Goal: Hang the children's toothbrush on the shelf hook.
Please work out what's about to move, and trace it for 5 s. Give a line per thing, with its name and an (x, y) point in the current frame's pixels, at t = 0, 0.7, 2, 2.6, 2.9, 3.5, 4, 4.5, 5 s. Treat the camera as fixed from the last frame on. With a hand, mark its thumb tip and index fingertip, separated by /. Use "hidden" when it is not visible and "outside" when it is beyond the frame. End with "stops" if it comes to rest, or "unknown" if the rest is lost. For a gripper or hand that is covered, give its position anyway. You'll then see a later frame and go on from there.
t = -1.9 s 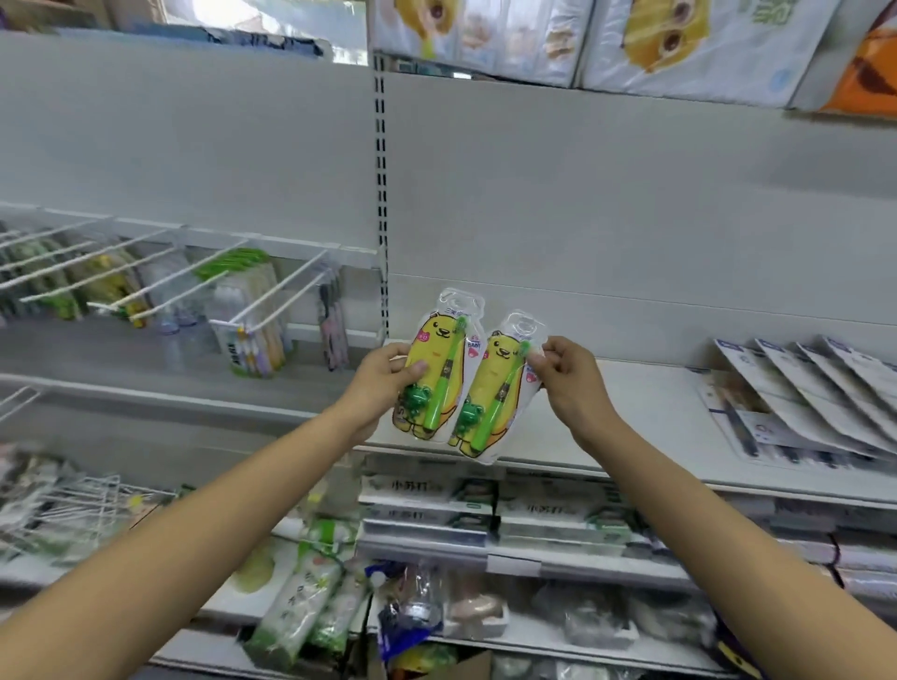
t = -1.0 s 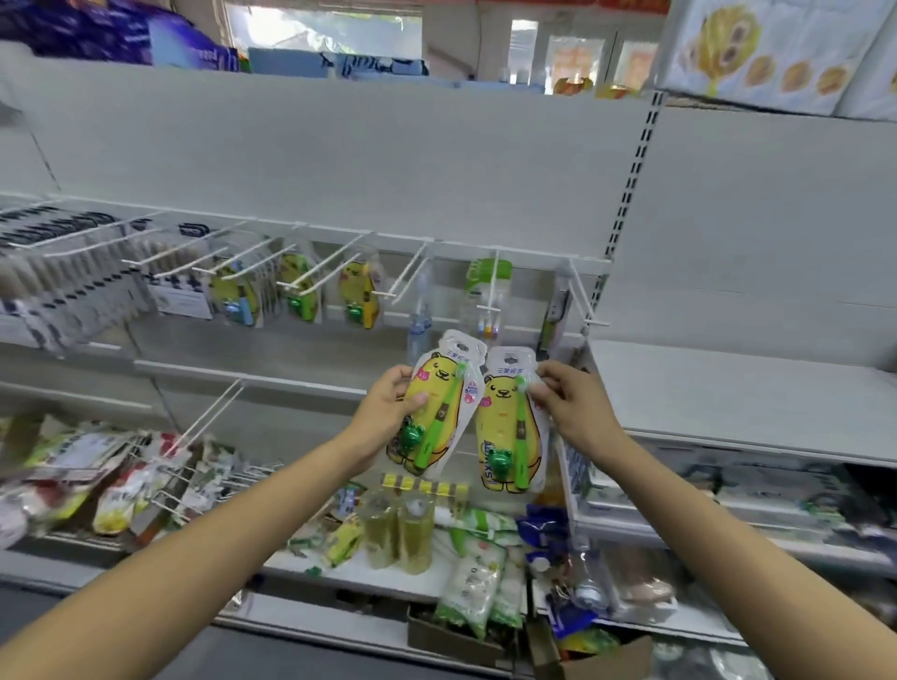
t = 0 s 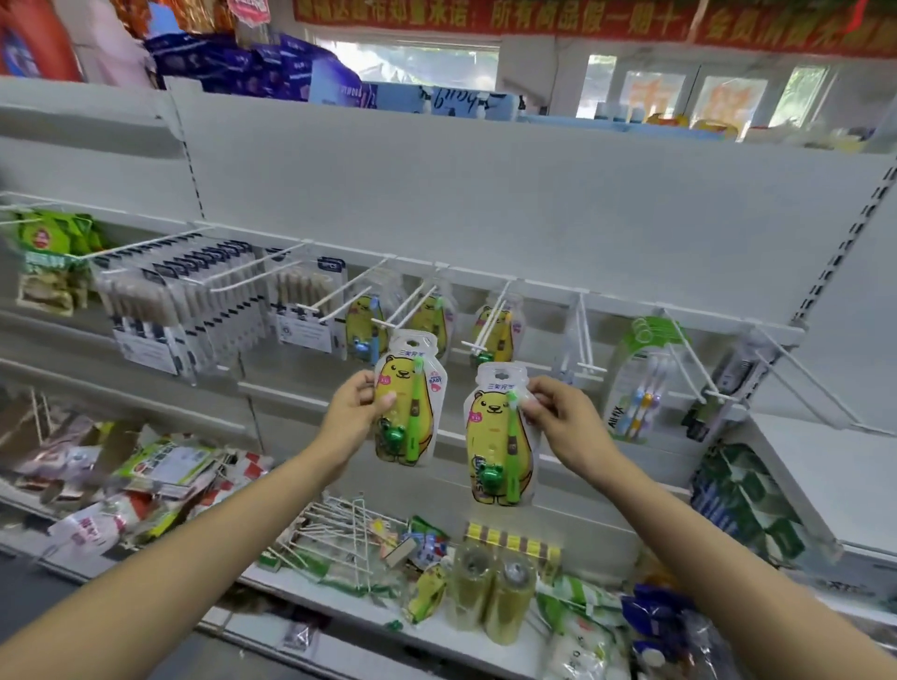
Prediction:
yellow bear children's toothbrush pack with green brush: (408, 400) (365, 376) (421, 315) (395, 305) (395, 305) (395, 305) hidden hidden hidden
yellow bear children's toothbrush pack with green brush: (500, 435) (437, 427) (463, 407) (407, 407) (395, 396) (400, 387) (411, 357) (427, 336) (426, 335)
left hand: (395, 395)/(392, 386) (371, 375)/(365, 372) (415, 342)/(415, 343) (385, 431)/(398, 426) (371, 420)/(380, 415) (373, 405)/(385, 403) (392, 383)/(396, 374) (412, 364)/(413, 363) (409, 367)/(395, 349)
right hand: (521, 400)/(514, 405) (449, 391)/(443, 393) (479, 375)/(470, 374) (421, 373)/(409, 373) (407, 365)/(398, 367) (412, 353)/(401, 351) (429, 328)/(422, 334) (439, 310)/(438, 326) (441, 315)/(436, 321)

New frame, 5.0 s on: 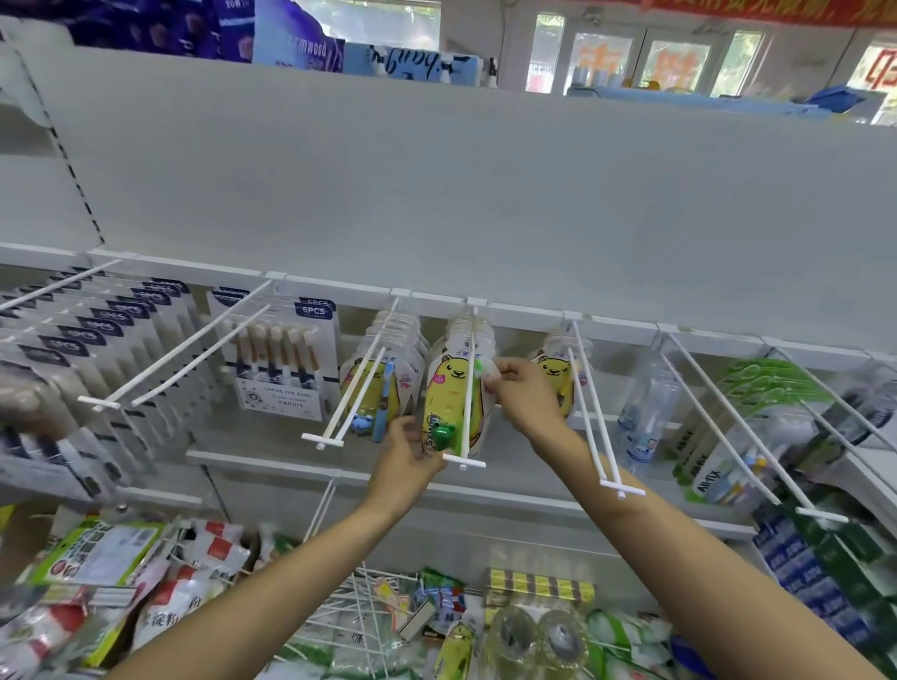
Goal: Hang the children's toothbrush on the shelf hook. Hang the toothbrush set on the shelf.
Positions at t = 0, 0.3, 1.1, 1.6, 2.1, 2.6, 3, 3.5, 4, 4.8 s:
left hand: (450, 451)/(422, 421) (432, 479)/(436, 432) (749, 636)/(768, 570) outside outside outside outside outside outside outside
right hand: (488, 374)/(481, 383) (519, 439)/(520, 419) (833, 678)/(810, 586) outside outside outside outside outside outside outside

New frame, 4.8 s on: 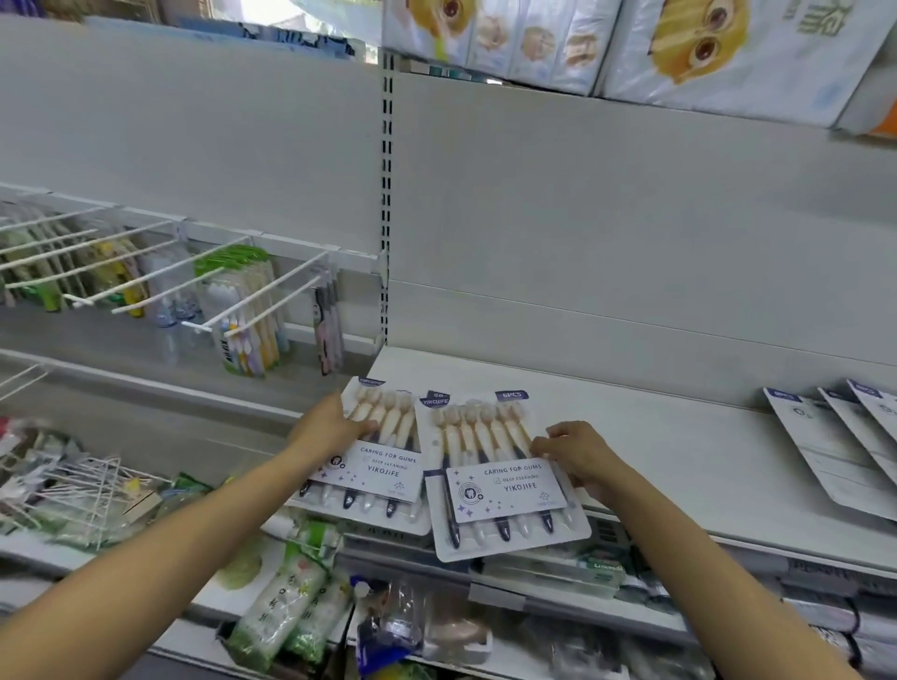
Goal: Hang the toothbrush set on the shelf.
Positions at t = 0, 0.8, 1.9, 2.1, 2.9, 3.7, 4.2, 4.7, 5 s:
white and navy six-piece toothbrush set: (371, 456) (183, 456) outside outside outside outside outside outside outside
white and navy six-piece toothbrush set: (500, 472) (327, 471) outside outside outside outside outside outside outside
left hand: (377, 423)/(358, 406) (141, 426)/(144, 417) outside outside outside outside outside outside outside
right hand: (535, 453)/(551, 450) (345, 468)/(340, 452) outside outside outside outside outside outside outside

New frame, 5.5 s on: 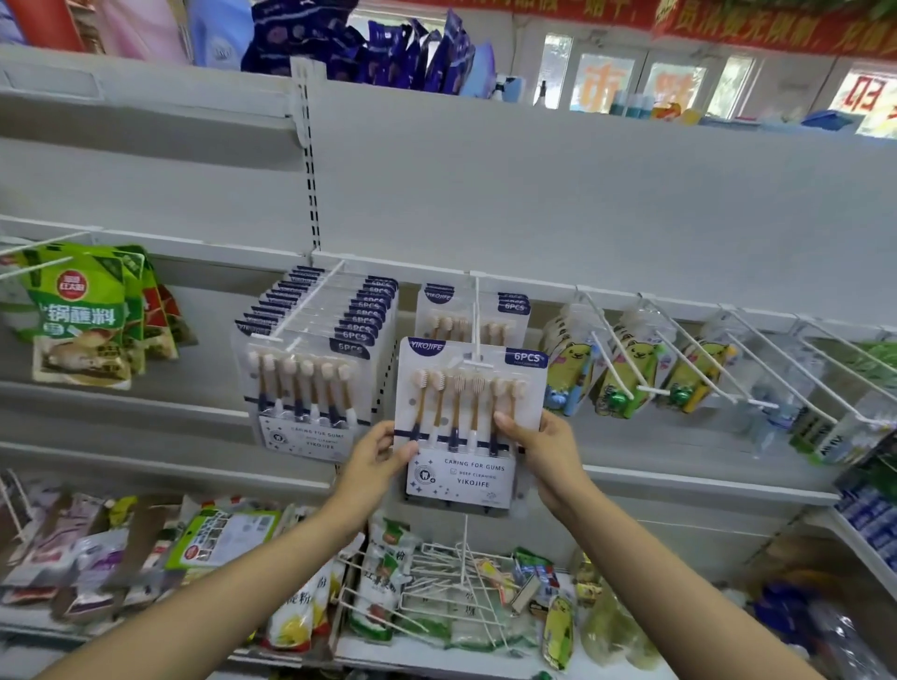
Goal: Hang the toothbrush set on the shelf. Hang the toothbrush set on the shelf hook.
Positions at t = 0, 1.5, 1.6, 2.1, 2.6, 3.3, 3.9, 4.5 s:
white and navy six-piece toothbrush set: (467, 425) (465, 357) stops
left hand: (418, 442)/(412, 429) (444, 444)/(418, 424) (455, 455)/(448, 423) (634, 513)/(647, 477) outside outside outside outside
right hand: (497, 416)/(496, 409) (515, 429)/(529, 413) (536, 448)/(540, 420) (712, 542)/(695, 491) outside outside outside outside

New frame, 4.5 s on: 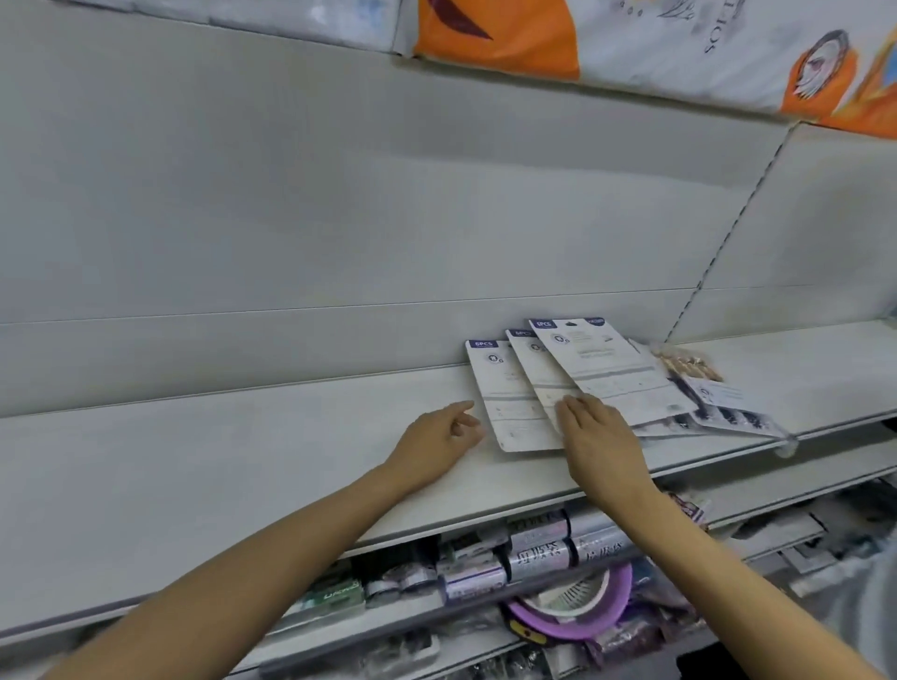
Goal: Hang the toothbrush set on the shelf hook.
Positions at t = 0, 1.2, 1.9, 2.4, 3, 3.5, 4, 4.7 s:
white and navy six-piece toothbrush set: (510, 397) (285, 441) (254, 485) outside hidden hidden hidden hidden
white and navy six-piece toothbrush set: (549, 380) (394, 452) (366, 473) (132, 541) outside outside hidden hidden
left hand: (483, 429)/(474, 401) (317, 484)/(312, 457) (236, 467)/(204, 434) outside unknown
right hand: (586, 437)/(571, 416) (450, 426)/(445, 423) (386, 445)/(386, 434) (82, 501)/(91, 491) outside outside unknown

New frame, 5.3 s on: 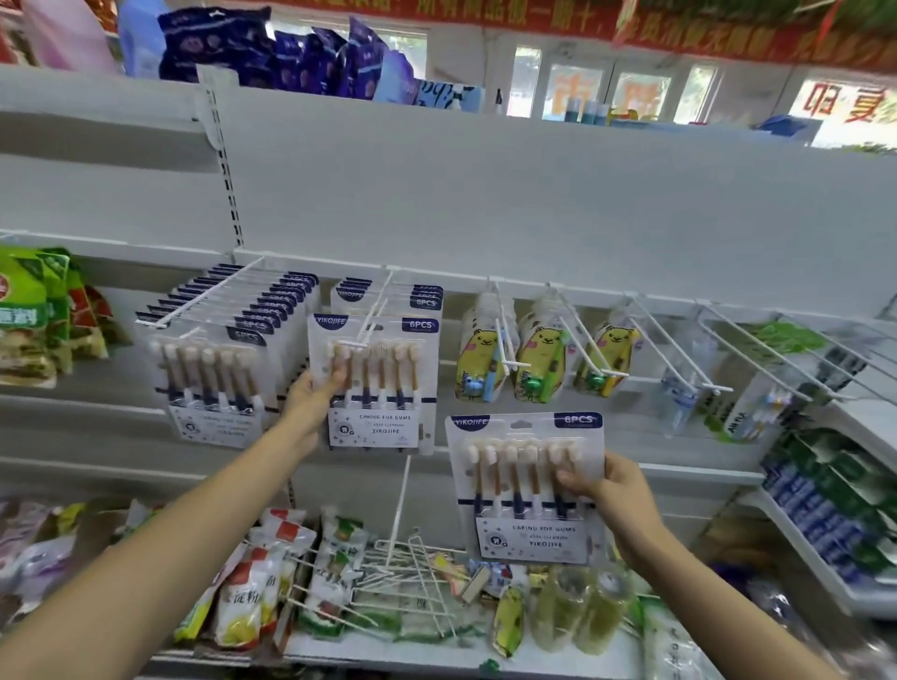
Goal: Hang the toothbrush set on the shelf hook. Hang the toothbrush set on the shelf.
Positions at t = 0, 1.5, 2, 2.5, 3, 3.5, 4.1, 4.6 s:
white and navy six-piece toothbrush set: (374, 381) (381, 322) (381, 322) (381, 322) hidden hidden hidden hidden
white and navy six-piece toothbrush set: (527, 488) (386, 440) (376, 424) (378, 414) (387, 389) (389, 382) (364, 370) (364, 370)
left hand: (348, 364)/(344, 366) (328, 455)/(323, 431) (321, 436)/(313, 417) (328, 406)/(318, 404) (347, 370)/(344, 373) (346, 370)/(339, 368) (506, 447)/(521, 430) (845, 505)/(846, 462)
right hand: (559, 478)/(558, 472) (402, 430)/(402, 414) (397, 405)/(396, 391) (396, 391)/(396, 382) (403, 353)/(404, 355) (408, 349)/(407, 347) (566, 459)/(556, 424) outside/(875, 477)

